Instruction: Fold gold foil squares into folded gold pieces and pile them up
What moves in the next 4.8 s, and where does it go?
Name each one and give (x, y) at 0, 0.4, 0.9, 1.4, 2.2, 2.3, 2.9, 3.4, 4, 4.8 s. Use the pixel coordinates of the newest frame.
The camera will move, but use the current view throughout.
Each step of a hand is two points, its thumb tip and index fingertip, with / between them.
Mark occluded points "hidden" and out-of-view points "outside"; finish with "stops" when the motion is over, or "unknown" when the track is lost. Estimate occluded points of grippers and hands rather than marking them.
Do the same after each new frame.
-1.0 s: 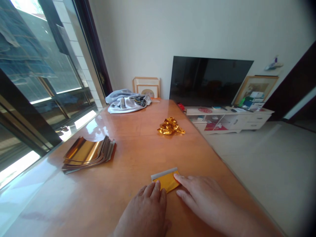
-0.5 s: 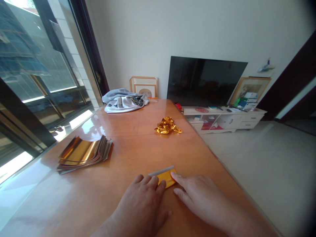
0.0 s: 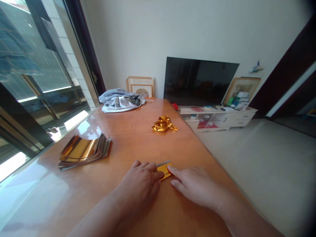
left hand: (162, 182)/(163, 182) (157, 185)/(163, 181) (159, 186)/(165, 183) (159, 187)/(165, 184) (159, 187)/(164, 185) (158, 187)/(165, 185) (154, 182)/(161, 183) (151, 181)/(160, 184) (152, 183)/(155, 187) (152, 184)/(153, 188)
right hand: (173, 181)/(169, 170) (172, 185)/(169, 171) (171, 187)/(169, 171) (174, 184)/(173, 166) (179, 187)/(176, 170) (177, 188)/(168, 174) (168, 193)/(164, 179) (160, 205)/(155, 188) (152, 231)/(153, 192) (167, 199)/(169, 183)

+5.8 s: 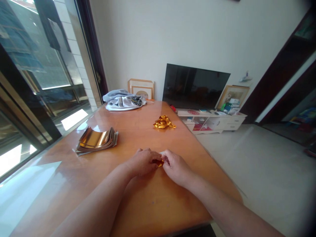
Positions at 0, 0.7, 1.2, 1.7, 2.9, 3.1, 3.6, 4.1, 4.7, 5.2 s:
left hand: (157, 165)/(162, 166) (151, 164)/(156, 162) (154, 163)/(156, 164) (149, 161)/(153, 163) (151, 156)/(151, 159) (151, 156)/(150, 159) (151, 155)/(150, 159) (151, 155)/(151, 158) (151, 156)/(152, 157) (153, 156)/(158, 159)
right hand: (167, 161)/(163, 160) (158, 168)/(159, 167) (160, 163)/(159, 164) (161, 159)/(162, 163) (163, 157)/(164, 159) (163, 157)/(164, 159) (163, 157)/(164, 158) (164, 158)/(162, 160) (164, 160)/(160, 163) (164, 160)/(161, 161)

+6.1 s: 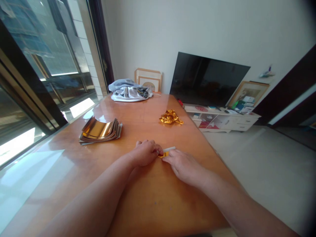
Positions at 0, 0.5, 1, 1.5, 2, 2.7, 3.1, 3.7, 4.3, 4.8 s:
gold foil piece with a white edge: (165, 153) (167, 155) (168, 155) (168, 154) (168, 154) (172, 155) stops
left hand: (158, 153)/(161, 155) (157, 153)/(162, 155) (158, 154)/(161, 155) (158, 154)/(161, 156) (160, 156)/(161, 155) (167, 154)/(165, 158) (168, 157)/(166, 161) (170, 156)/(166, 159) (169, 165)/(172, 160) (170, 165)/(171, 159)
right hand: (167, 162)/(164, 162) (174, 167)/(170, 169) (173, 166)/(170, 169) (175, 167)/(171, 170) (173, 167)/(169, 166) (183, 158)/(176, 156) (181, 150)/(180, 155) (175, 150)/(176, 152) (178, 153)/(180, 152) (179, 153)/(183, 150)

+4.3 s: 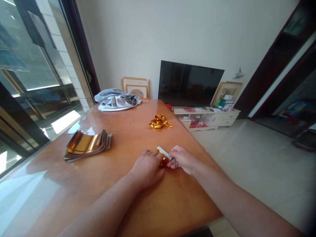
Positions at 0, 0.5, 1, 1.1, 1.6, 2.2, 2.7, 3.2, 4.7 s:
left hand: (161, 169)/(163, 164) (162, 169)/(162, 163) (161, 168)/(161, 166) (162, 167)/(161, 166) (165, 162)/(160, 165) (164, 157)/(160, 160) (160, 160)/(163, 161) (161, 159)/(166, 160) (162, 158)/(166, 160)
right hand: (169, 156)/(170, 154) (170, 155)/(173, 153) (174, 163)/(169, 163) (174, 166)/(171, 166) (172, 165)/(171, 164) (170, 160)/(173, 164) (171, 160)/(173, 163) (173, 162)/(169, 162) (178, 166)/(170, 164)

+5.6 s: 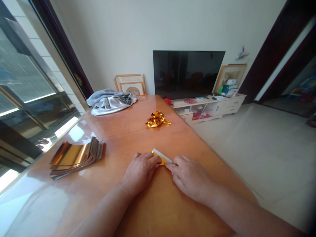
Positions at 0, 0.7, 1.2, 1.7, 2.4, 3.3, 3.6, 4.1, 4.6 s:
left hand: (158, 164)/(161, 165) (158, 165)/(161, 167) (157, 169)/(164, 168) (158, 168)/(165, 167) (156, 171)/(165, 168) (154, 166)/(160, 166) (154, 167)/(160, 168) (153, 168)/(160, 167) (150, 170)/(161, 168)
right hand: (175, 173)/(166, 167) (175, 172)/(167, 167) (174, 172)/(167, 167) (173, 170)/(168, 167) (173, 170)/(168, 167) (168, 166)/(163, 164) (169, 168)/(171, 173) (164, 166)/(167, 167) unknown

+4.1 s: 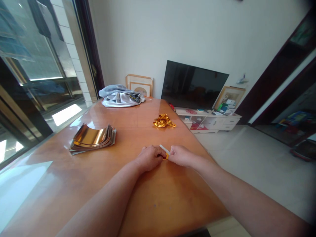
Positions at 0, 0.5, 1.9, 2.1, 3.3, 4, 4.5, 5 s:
left hand: (161, 159)/(167, 159) (158, 160)/(167, 160) (160, 159)/(167, 160) (160, 159)/(167, 159) (162, 158)/(167, 161) (161, 159)/(166, 157) (160, 157)/(163, 152) (162, 158)/(163, 154)

